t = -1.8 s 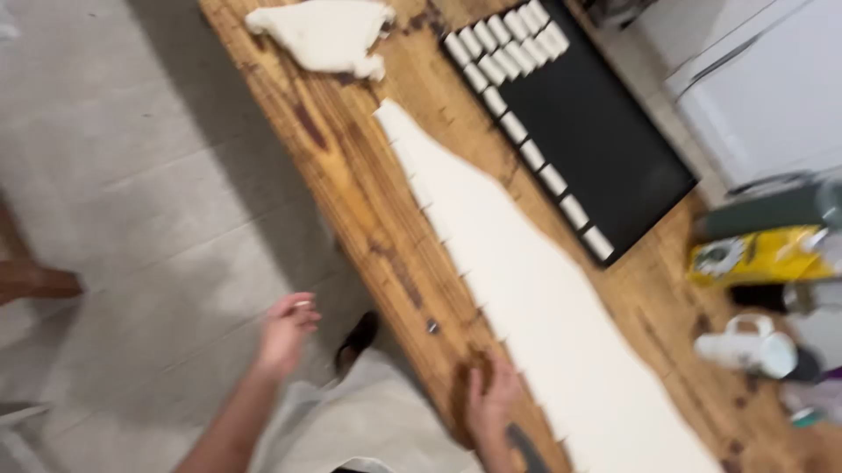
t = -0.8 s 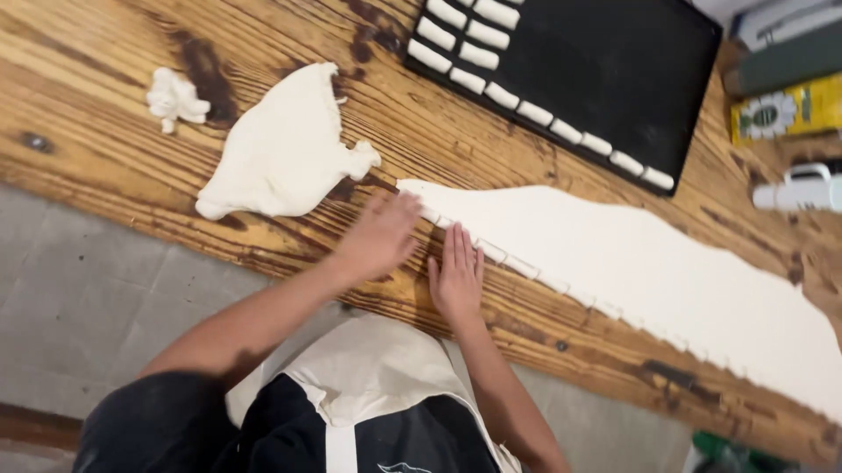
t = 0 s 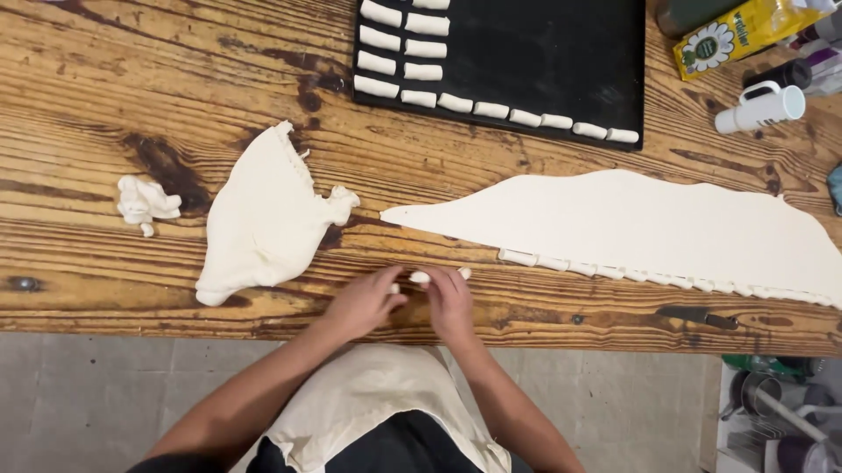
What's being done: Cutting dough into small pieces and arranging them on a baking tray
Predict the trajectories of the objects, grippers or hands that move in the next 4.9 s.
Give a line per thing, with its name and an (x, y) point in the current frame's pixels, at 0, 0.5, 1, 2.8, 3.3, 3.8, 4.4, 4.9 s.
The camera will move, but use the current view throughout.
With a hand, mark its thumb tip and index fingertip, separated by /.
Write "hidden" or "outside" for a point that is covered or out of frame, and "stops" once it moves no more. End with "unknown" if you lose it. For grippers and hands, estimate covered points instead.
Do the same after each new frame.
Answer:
small dough roll: (392, 288) (346, 274) (340, 284) hidden outside stops
small dough roll: (421, 277) (411, 273) (411, 273) (411, 273) (411, 273) (417, 271) (403, 211) (374, 229)
small dough roll: (459, 275) (464, 297) (465, 314) hidden outside stops
small dough roll: (518, 258) (518, 258) (518, 258) (518, 258) (518, 258) (516, 245) (488, 230) (493, 262)
left hand: (405, 299)/(405, 271) (380, 292)/(380, 284) (361, 297)/(360, 259) outside (413, 204)/(425, 193) (392, 279)/(426, 267) (434, 227)/(446, 196) (386, 230)/(383, 214)
right hand: (423, 283)/(420, 270) (468, 301)/(457, 287) (451, 319)/(458, 290) outside (518, 199)/(517, 185) (520, 253)/(510, 235) (465, 239)/(483, 216) (497, 253)/(487, 250)

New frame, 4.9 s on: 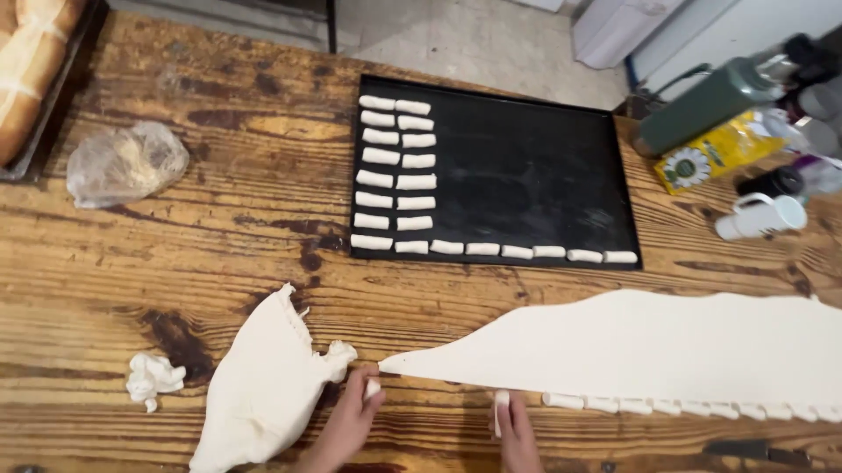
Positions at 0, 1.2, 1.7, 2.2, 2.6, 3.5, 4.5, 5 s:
small dough roll: (563, 401) (563, 401) (563, 401) (563, 401) (563, 401) (544, 400) (465, 222) (452, 223)
small dough roll: (601, 405) (601, 405) (601, 405) (601, 405) (601, 405) (592, 405) (513, 238) (483, 225)
right hand: (502, 403)/(493, 397) (433, 157)/(430, 147) (448, 216)/(447, 216) (514, 455)/(513, 441) (581, 446)/(602, 421) (576, 427)/(577, 392) (517, 246)/(514, 233) (486, 228)/(481, 219)

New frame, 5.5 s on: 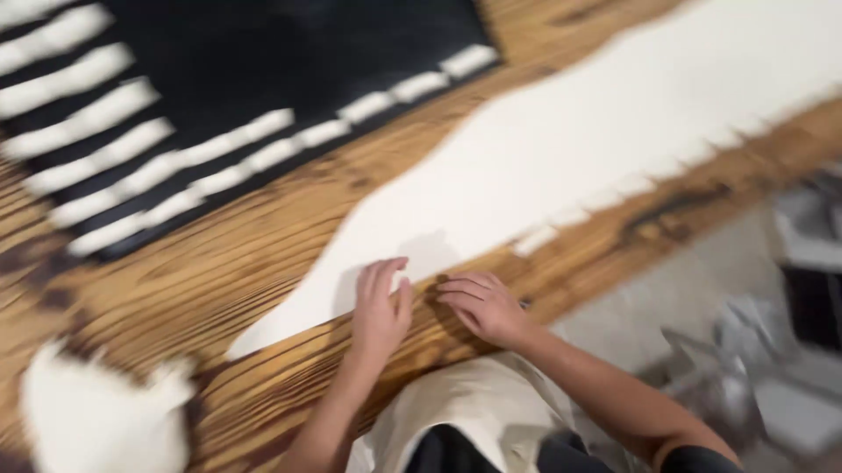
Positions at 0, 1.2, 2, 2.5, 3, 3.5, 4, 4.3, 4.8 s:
small dough roll: (534, 242) (498, 247) (326, 129) (316, 111) stops
small dough roll: (570, 218) (545, 234) (412, 117) (356, 93) (375, 87) stops
small dough roll: (603, 200) (603, 200) (603, 200) (603, 200) (603, 200) (614, 188) (529, 323) (521, 312) (491, 298)
small dough roll: (634, 185) (634, 185) (634, 185) (634, 185) (634, 185) (664, 176) (612, 269) (602, 262) (597, 233)
left hand: (406, 280)/(407, 259) (531, 261)/(517, 229) (336, 148)/(328, 119) (299, 121)/(314, 105) (543, 225)/(545, 205) (614, 204)/(615, 186) (541, 324)/(535, 308) (544, 315)/(544, 302) (522, 280)/(495, 253)
right hand: (452, 301)/(447, 297) (540, 269)/(526, 236) (424, 125)/(408, 107) (360, 95)/(346, 86) (553, 259)/(545, 248) (630, 196)/(628, 177) (626, 272)/(616, 264) (615, 268)/(601, 261) (584, 260)/(572, 229)

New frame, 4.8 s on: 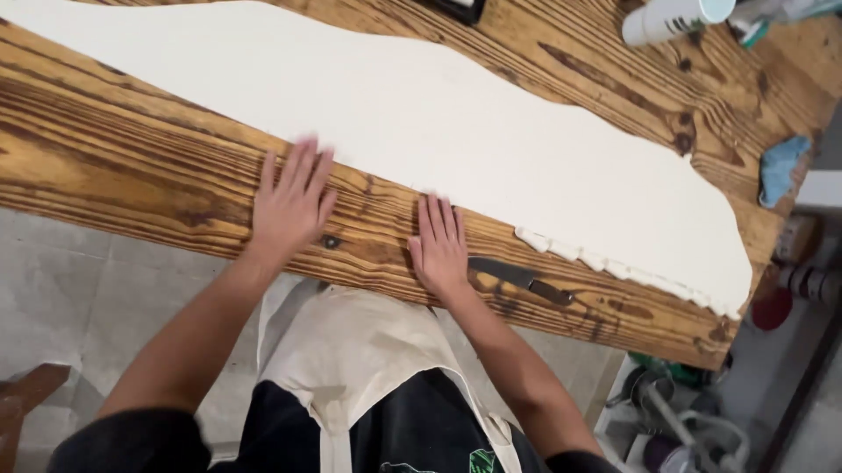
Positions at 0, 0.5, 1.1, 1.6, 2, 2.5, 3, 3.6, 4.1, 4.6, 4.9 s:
small dough roll: (295, 184) (281, 230) outside outside stops
small dough roll: (439, 226) (440, 259) outside outside stops
small dough roll: (533, 239) (533, 239) (533, 239) (533, 239) (533, 239) (500, 228) (334, 146) (239, 121) outside outside outside
small dough roll: (564, 250) (564, 250) (564, 250) (564, 250) (564, 250) (505, 239) (397, 245) (412, 194) outside outside outside
left hand: (335, 189)/(333, 148) (295, 232)/(292, 215) outside outside (533, 264)/(559, 243) (502, 232)/(510, 220) (363, 173)/(359, 130) (247, 117)/(247, 117) outside outside (194, 10)/outside
right hand: (409, 236)/(420, 200) (431, 260)/(437, 245) outside (484, 42)/(483, 27) (547, 276)/(567, 259) (507, 246)/(512, 248) (380, 240)/(397, 197) (408, 186)/(406, 177) outside outside (379, 151)/(394, 129)

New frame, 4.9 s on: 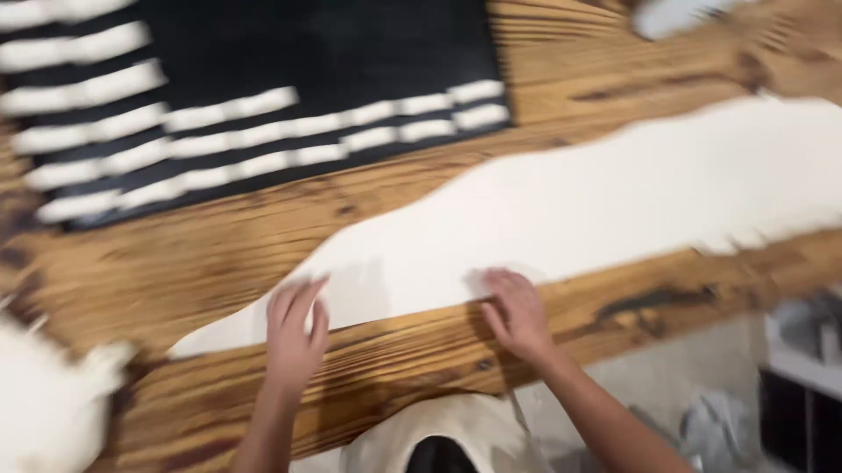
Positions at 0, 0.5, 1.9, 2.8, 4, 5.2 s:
small dough roll: (716, 246) (716, 246) (418, 333) (345, 156) hidden (337, 95)
small dough roll: (750, 239) (741, 255) (545, 314) (443, 166) hidden hidden
small dough roll: (774, 239) (774, 239) (774, 239) (774, 239) (774, 239) (506, 313)
small dough roll: (810, 233) (810, 233) (810, 233) (810, 233) (810, 233) (539, 326)
left hand: (316, 303)/(327, 280) (465, 359)/(459, 333) (480, 353)/(449, 326) (359, 183)/(353, 147) (485, 341)/(482, 323) (563, 378)/(552, 347)
right hand: (489, 305)/(491, 278) (735, 282)/(745, 252) (523, 351)/(525, 314) (449, 183)/(445, 157) (701, 320)/(727, 301) (528, 341)/(518, 319)

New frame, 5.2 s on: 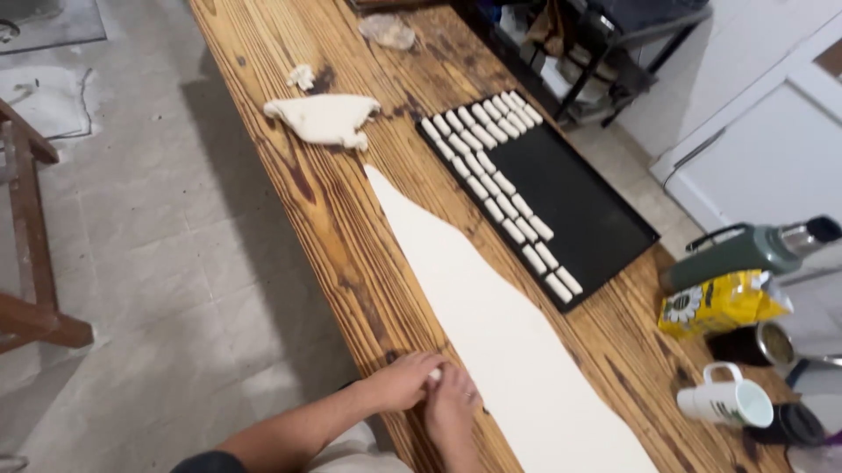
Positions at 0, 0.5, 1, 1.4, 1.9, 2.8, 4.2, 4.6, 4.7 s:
small dough roll: (433, 376) (367, 313) (376, 273) (370, 272) (550, 254) (572, 231) hidden hidden hidden
small dough roll: (449, 381) (439, 378) (429, 374) (422, 372) (582, 278) (588, 261) hidden hidden hidden
small dough roll: outside outside outside outside outside outside outside (439, 466) (410, 447)
left hand: (426, 395)/(451, 368) (357, 309)/(372, 302) (384, 272)/(403, 258) (375, 285)/(394, 269) (538, 256)/(556, 250) (511, 244)/(524, 241) unknown

